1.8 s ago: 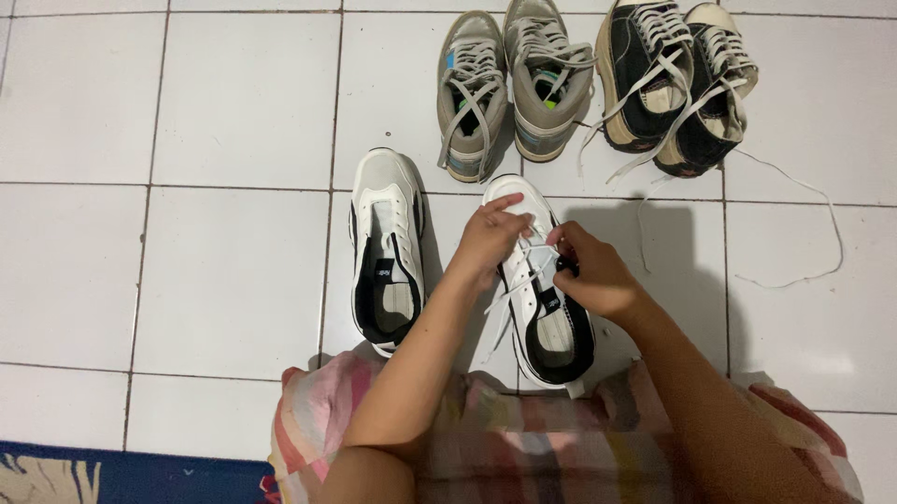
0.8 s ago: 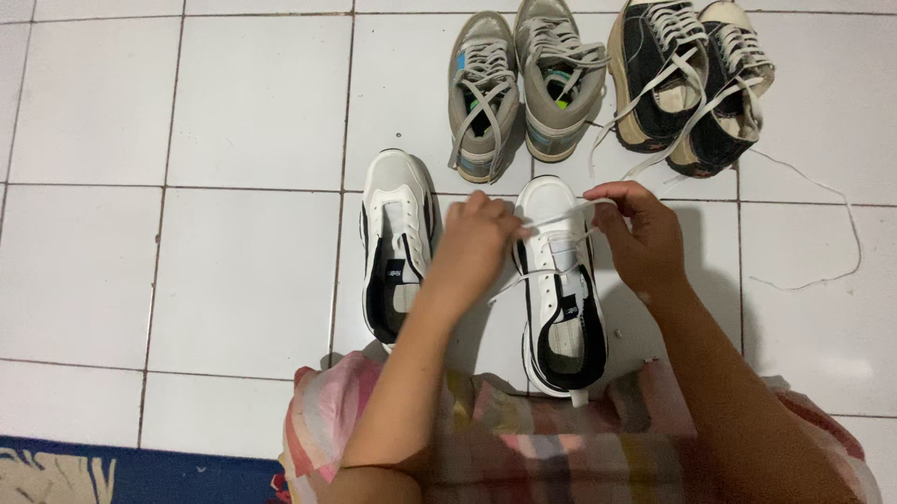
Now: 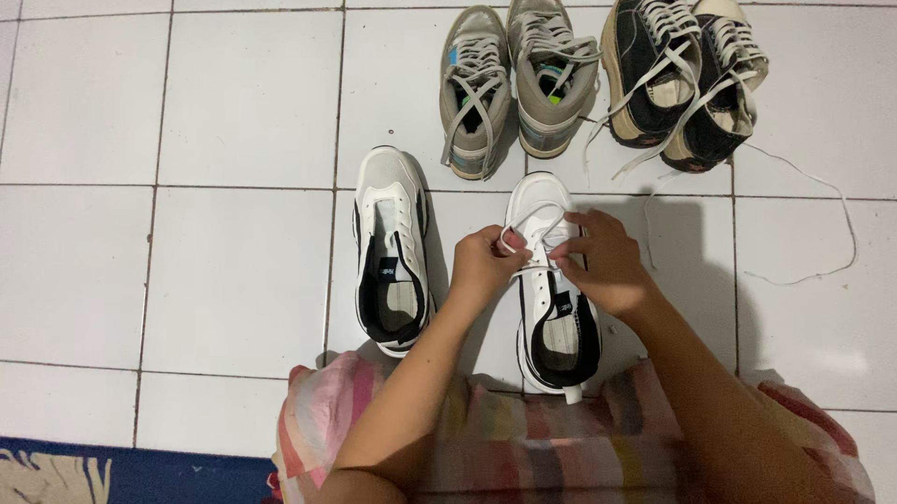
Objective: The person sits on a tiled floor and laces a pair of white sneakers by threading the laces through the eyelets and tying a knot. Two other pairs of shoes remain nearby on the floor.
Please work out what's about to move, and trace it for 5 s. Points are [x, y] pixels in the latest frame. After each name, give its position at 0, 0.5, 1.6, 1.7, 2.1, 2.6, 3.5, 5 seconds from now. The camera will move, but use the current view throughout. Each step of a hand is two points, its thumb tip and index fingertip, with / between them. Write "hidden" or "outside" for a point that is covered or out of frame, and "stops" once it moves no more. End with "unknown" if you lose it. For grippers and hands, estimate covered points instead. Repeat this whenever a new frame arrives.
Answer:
white shoelace: [540, 235] [542, 234] [586, 242] [583, 242] [559, 220] [549, 240] [559, 247] [561, 245]
left hand: [526, 256]/[516, 248] [532, 258]/[527, 246] [545, 265]/[538, 233] [551, 258]/[553, 232] [541, 219]/[556, 210] [502, 188]/[526, 181] [565, 310]/[565, 315] [562, 244]/[560, 240]
right hand: [557, 264]/[557, 246] [551, 267]/[549, 261] [755, 181]/[747, 193] [708, 197]/[707, 209] [609, 222]/[609, 221] [601, 242]/[594, 241] [576, 271]/[575, 265] [571, 266]/[579, 266]

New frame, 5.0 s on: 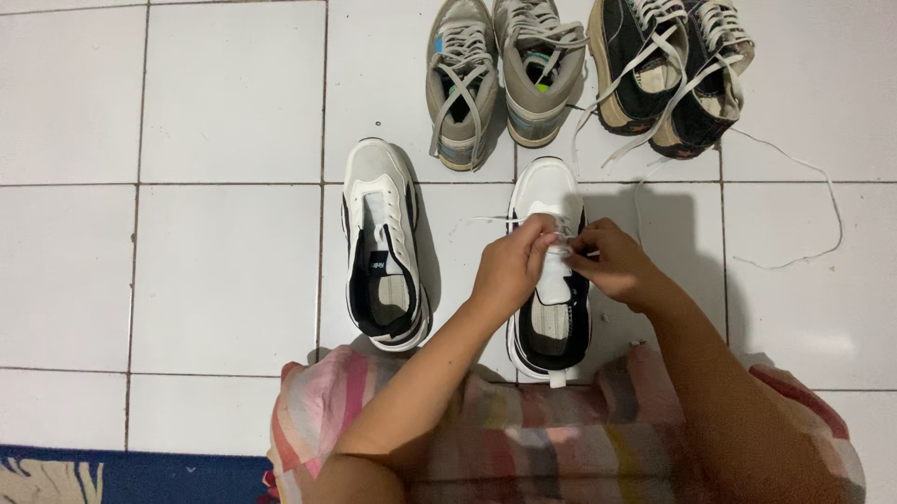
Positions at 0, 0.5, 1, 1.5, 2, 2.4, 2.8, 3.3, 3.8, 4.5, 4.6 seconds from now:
white shoelace: [554, 238] [554, 240] [554, 240] [552, 240] [553, 241] [556, 242] [555, 241] [555, 240] [584, 241] [586, 217] [581, 223]
left hand: [555, 237]/[553, 233] [556, 255]/[551, 252] [553, 264]/[547, 266] [560, 264]/[556, 264] [554, 265]/[557, 260] [548, 263]/[552, 262] [552, 264]/[552, 265] [558, 268]/[559, 250] [560, 261]/[534, 223] [569, 235]/[585, 228] [566, 238]/[586, 222]
right hand: [565, 259]/[573, 258] [568, 254]/[576, 253] [568, 253]/[576, 253] [574, 255]/[576, 250] [573, 262]/[574, 259] [573, 265]/[572, 257] [577, 269]/[570, 254] [572, 267]/[579, 260] [758, 162]/[753, 178] [684, 196]/[690, 182] [642, 224]/[644, 180]

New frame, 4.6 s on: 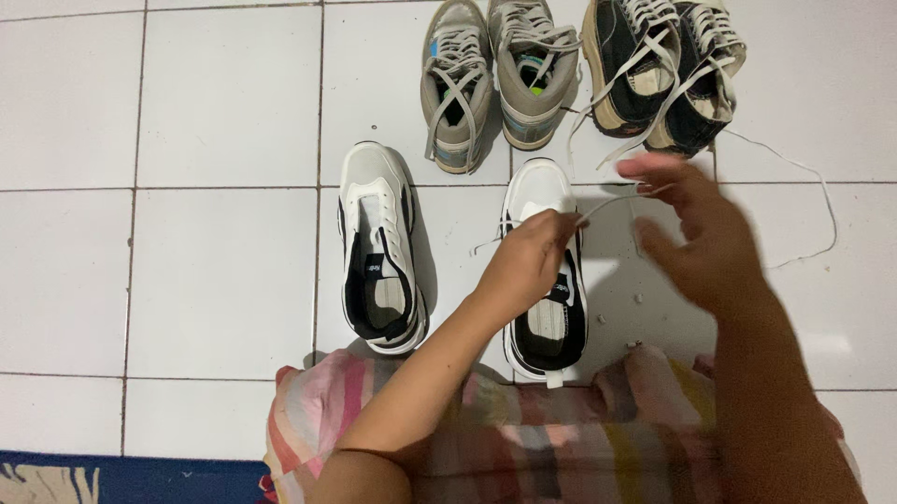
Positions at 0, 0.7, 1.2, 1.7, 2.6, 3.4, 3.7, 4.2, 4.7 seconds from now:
white shoelace: [572, 221] [559, 227] [576, 236] [571, 233] [556, 243] [546, 242] [540, 236] [540, 246] [549, 245]
left hand: [557, 236]/[577, 220] [563, 232]/[560, 222] [561, 276]/[559, 267] [569, 275]/[564, 264] [540, 243]/[540, 244] [520, 233]/[526, 215] [522, 231]/[518, 223] [507, 217]/[517, 212] [553, 240]/[544, 230]
right hand: [631, 222]/[631, 178] [613, 228]/[614, 229] [583, 241]/[589, 241] [578, 245]/[589, 243] [570, 266]/[572, 254] [566, 274]/[566, 247] [556, 282]/[548, 255] [564, 323]/[547, 329] [581, 231]/[566, 217]

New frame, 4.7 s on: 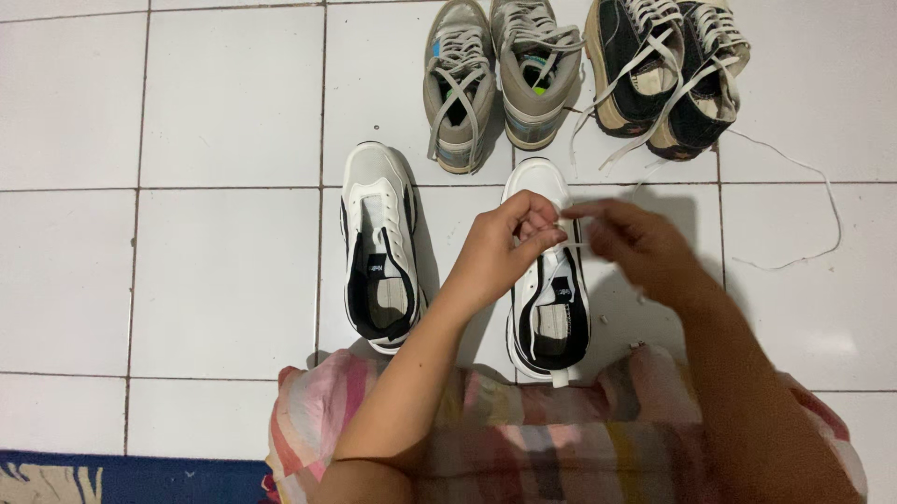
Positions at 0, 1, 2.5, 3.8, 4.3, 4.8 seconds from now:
left hand: [560, 239]/[551, 229] [555, 267]/[542, 268] [524, 269]/[531, 255] [529, 290]/[525, 259] [541, 290]/[539, 266] [541, 291]/[540, 269]
right hand: [587, 230]/[572, 216] [565, 256]/[562, 251] [559, 256]/[560, 261] [558, 262]/[558, 255] [571, 258]/[563, 246] [560, 251]/[559, 247]

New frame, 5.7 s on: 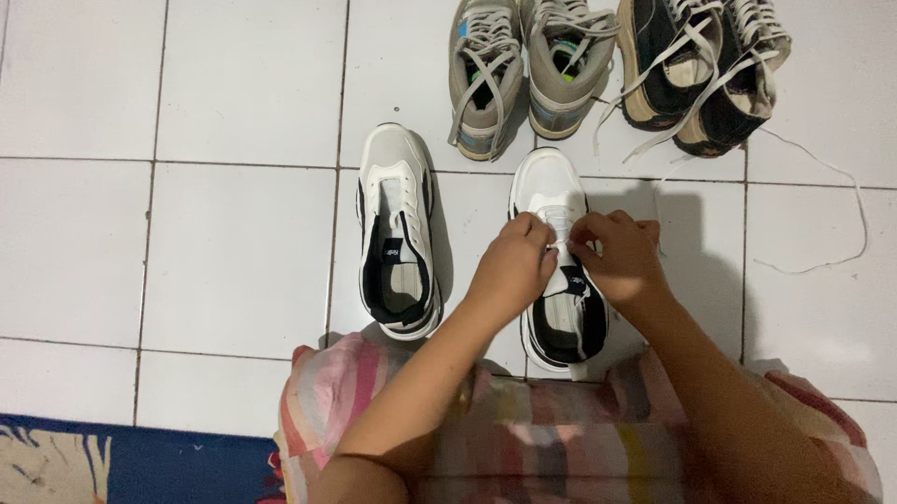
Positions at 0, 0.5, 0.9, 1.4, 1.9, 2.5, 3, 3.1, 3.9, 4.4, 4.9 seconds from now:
white shoelace: [561, 241] [568, 240] [567, 237] [542, 227] [535, 233] [552, 231] [549, 234] [548, 231] [536, 233] stops
left hand: [558, 258]/[551, 244] [560, 252]/[559, 251] [544, 223]/[551, 221] [489, 169]/[493, 164] [454, 190]/[456, 189] [540, 239]/[542, 217] [527, 251]/[535, 235] [528, 246]/[532, 237] [521, 244]/[517, 241] [530, 250]/[522, 246] [529, 250]/[523, 242]
right hand: [575, 248]/[574, 240] [575, 251]/[571, 240] [590, 230]/[589, 221] [575, 268]/[584, 223] [568, 257]/[559, 222] [561, 221]/[548, 199] [556, 226]/[544, 210] [559, 224]/[546, 205] [554, 255]/[554, 250] [549, 261]/[549, 250] [549, 262]/[548, 252]

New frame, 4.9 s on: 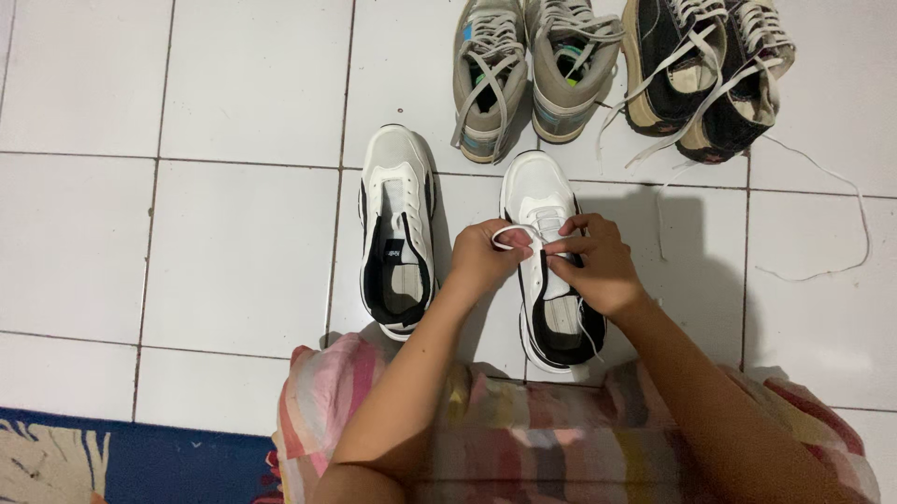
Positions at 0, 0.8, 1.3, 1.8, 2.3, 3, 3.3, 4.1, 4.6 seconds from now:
white shoelace: [537, 238] [566, 237] [567, 240] [546, 240] [538, 236] [537, 236] [538, 237] [541, 235] [551, 235]
left hand: [528, 252]/[523, 244] [542, 261]/[534, 241] [551, 249]/[548, 243] [530, 241]/[525, 248] [522, 237]/[520, 236] [520, 235]/[518, 236] [517, 236]/[518, 235] [544, 232]/[546, 225] [561, 232]/[563, 220]
right hand: [548, 265]/[547, 254] [614, 217]/[626, 210] [581, 238]/[586, 213] [583, 259]/[598, 225] [576, 304]/[565, 257] [554, 295]/[554, 274] [553, 291]/[557, 280] [573, 260]/[572, 233] [599, 248]/[580, 231]

